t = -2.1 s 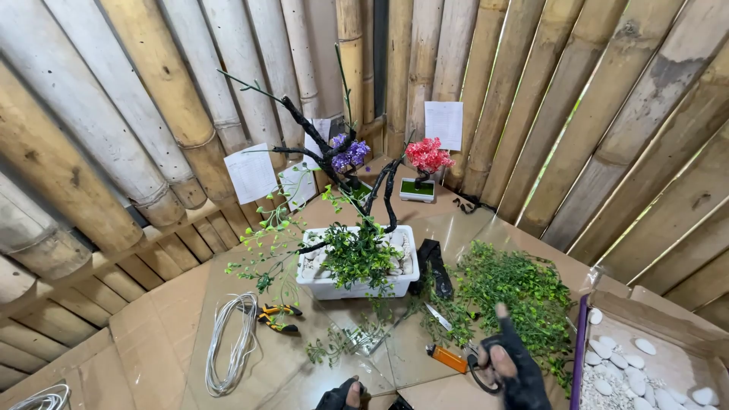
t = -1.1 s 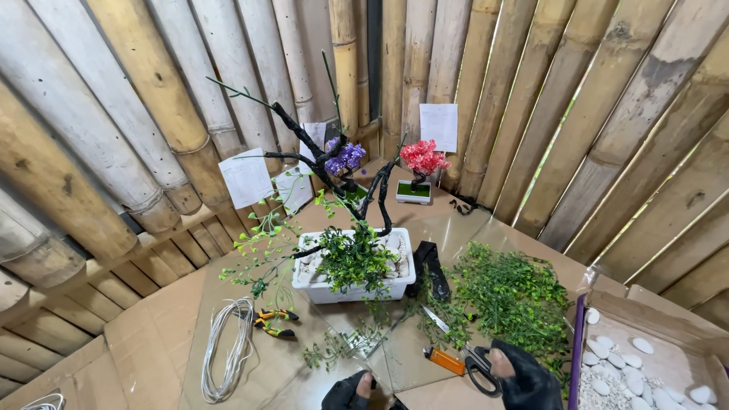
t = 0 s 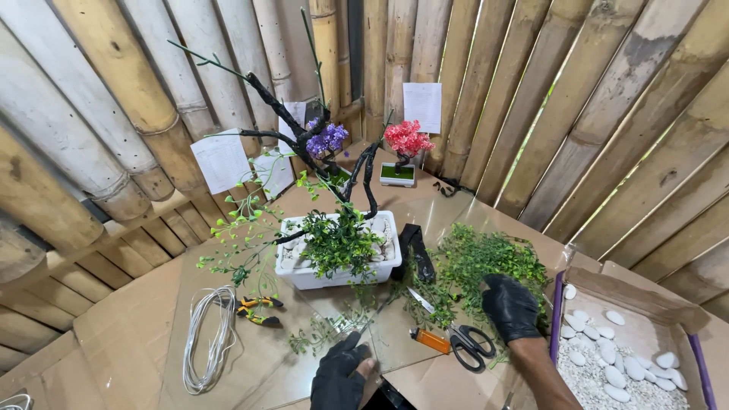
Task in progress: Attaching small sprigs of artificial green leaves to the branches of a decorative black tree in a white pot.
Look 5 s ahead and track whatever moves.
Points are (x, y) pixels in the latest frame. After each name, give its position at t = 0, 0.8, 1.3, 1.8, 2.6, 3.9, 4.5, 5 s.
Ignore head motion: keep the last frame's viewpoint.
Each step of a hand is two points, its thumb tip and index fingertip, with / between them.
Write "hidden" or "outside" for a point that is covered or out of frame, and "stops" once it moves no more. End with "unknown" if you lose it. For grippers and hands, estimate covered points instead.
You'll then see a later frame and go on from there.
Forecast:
green leaf sprig: hidden (503, 228) (461, 238) (438, 243) (433, 257) (421, 250) (377, 248) (416, 274)
left hand: (368, 367)/(367, 351) (418, 314)/(410, 286) (451, 245)/(440, 229) (422, 236)/(421, 223) (399, 235)/(401, 222) (387, 244)/(394, 230) (352, 252)/(357, 237) (386, 271)/(395, 255)
right hand: (488, 286)/(485, 283) (503, 235)/(499, 224) (471, 232)/(471, 235) (494, 253)/(498, 254) (452, 268)/(451, 244) (438, 281)/(429, 268) (489, 260)/(492, 244) (432, 287)/(428, 266)

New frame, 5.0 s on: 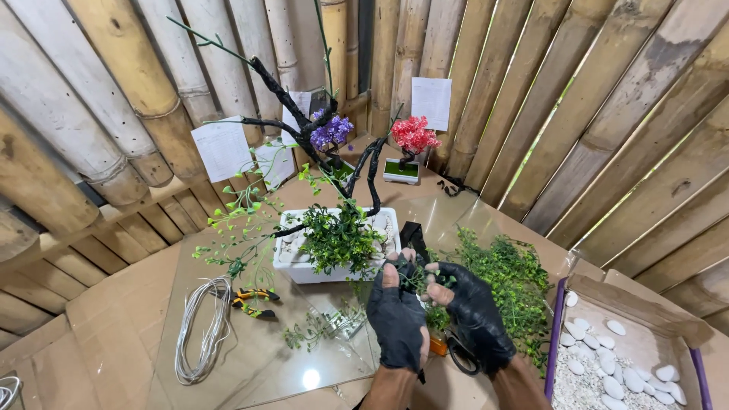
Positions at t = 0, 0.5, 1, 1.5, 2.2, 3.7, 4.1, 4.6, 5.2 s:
green leaf sprig: (418, 277) (429, 271) (416, 251) (425, 218) (431, 220) (426, 216) (414, 212) (408, 214) (403, 216)
left hand: (387, 272)/(397, 256) (401, 282)/(406, 275) (381, 267)/(389, 263) (391, 249)/(405, 252) (389, 242)/(398, 238) (357, 224)/(355, 221) (357, 222)/(346, 205) (367, 214)/(365, 205) (358, 213)/(361, 202)
right hand: (433, 292)/(430, 269) (455, 259)/(452, 249) (418, 284)/(420, 245) (404, 251)/(398, 247) (402, 245)/(397, 235) (400, 213)/(396, 217) (386, 210)/(387, 218) (379, 206)/(384, 215) (369, 215)/(380, 230)

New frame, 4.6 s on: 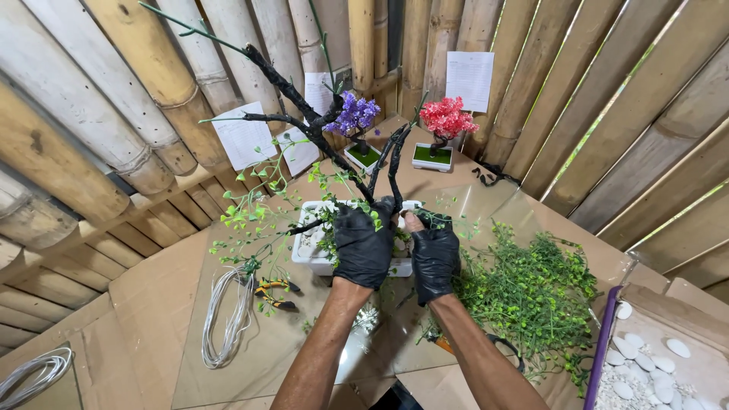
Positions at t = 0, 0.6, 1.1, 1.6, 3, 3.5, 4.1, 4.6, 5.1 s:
green leaf sprig: (439, 213) (433, 214) (425, 218) (428, 237) (429, 227) (427, 224) (423, 231) stops
left hand: (390, 216)/(388, 204) (381, 214)/(384, 201) (377, 221)/(380, 203) (378, 221)/(384, 211) (378, 214)/(381, 206) (380, 214)/(383, 207) (380, 213)/(383, 208) (380, 217)/(383, 206) (384, 218)/(387, 209)
right hand: (405, 204)/(411, 213) (394, 212)/(407, 228) (397, 216)/(399, 233) (390, 218)/(396, 219) (399, 218)/(396, 215) (397, 221)/(392, 218) (395, 217)/(395, 219) (396, 222)/(390, 222) (400, 227)/(394, 217)

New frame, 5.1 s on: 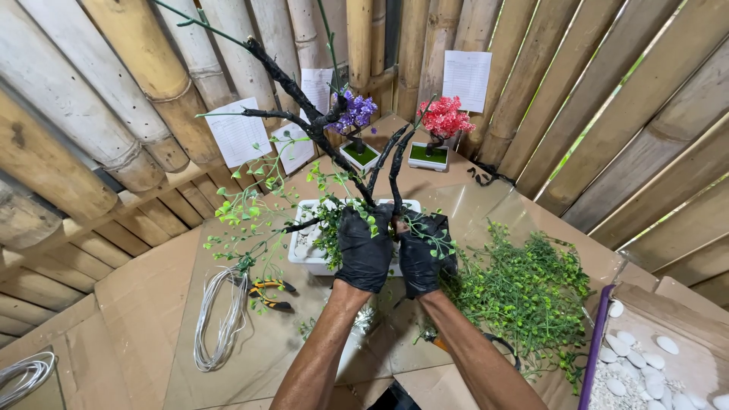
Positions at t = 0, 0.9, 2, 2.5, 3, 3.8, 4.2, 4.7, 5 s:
left hand: (389, 219)/(392, 210) (381, 219)/(387, 205) (390, 220)/(393, 210) (388, 223)/(394, 212) (376, 225)/(384, 208) (398, 217)/(387, 200) (401, 217)/(378, 195) (383, 218)/(392, 204) (381, 220)/(391, 203)
right hand: (403, 228)/(397, 218) (397, 216)/(408, 208) (398, 240)/(393, 220) (397, 225)/(396, 220) (416, 252)/(432, 230) (387, 220)/(397, 216) (390, 212)/(400, 214) (400, 223)/(401, 211) (405, 235)/(402, 221)

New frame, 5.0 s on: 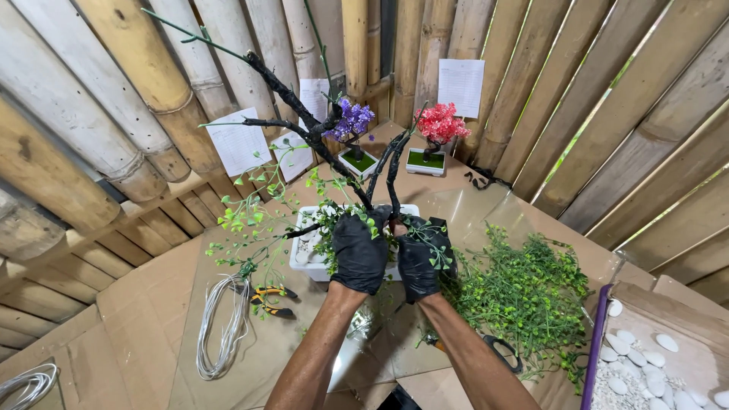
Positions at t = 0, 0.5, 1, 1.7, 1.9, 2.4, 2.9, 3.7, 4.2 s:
green leaf sprig: (428, 243) (430, 238) (436, 248) (440, 269) stops
green leaf sprig with yellow-green tips: hidden hidden hidden hidden hidden hidden hidden (380, 303) (373, 289)
left hand: (377, 228)/(386, 211) (378, 225)/(388, 210) (382, 227)/(390, 217) (382, 248)/(392, 230) (385, 259)/(401, 237) (411, 285)/(432, 256) (406, 313)/(428, 288) (369, 370)/(366, 357) (354, 358)/(348, 339)
right hand: (401, 240)/(399, 227) (393, 227)/(394, 213) (391, 234)/(396, 219) (480, 316)/(482, 291) (488, 328)/(490, 303) (524, 341)/(524, 321) (542, 339)/(544, 319) (443, 341)/(441, 327) (371, 307)/(384, 287)

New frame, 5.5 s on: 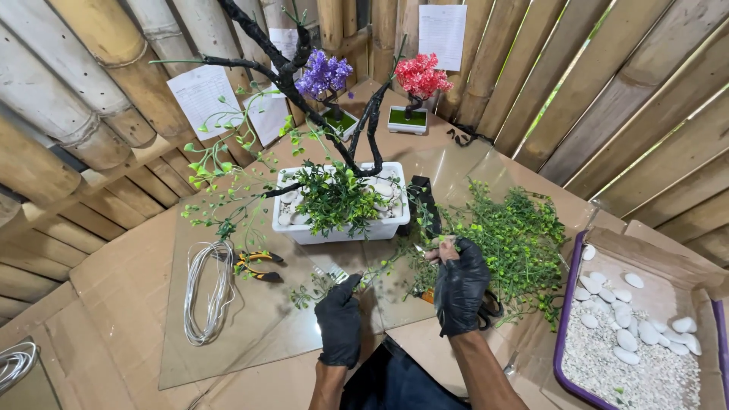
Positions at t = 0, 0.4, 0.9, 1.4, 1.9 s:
green leaf sprig with yellow-green tips: (417, 253) (435, 250) (426, 249) (424, 235) (443, 244)
left hand: (353, 303)/(357, 278) (379, 297)/(370, 263) (399, 284)/(394, 270) (395, 276)/(400, 270) (396, 272)/(408, 271)
right hand: (442, 249)/(443, 241) (446, 254)/(445, 247) (437, 254)/(434, 245) (439, 262)/(444, 226) (412, 278)/(409, 266)

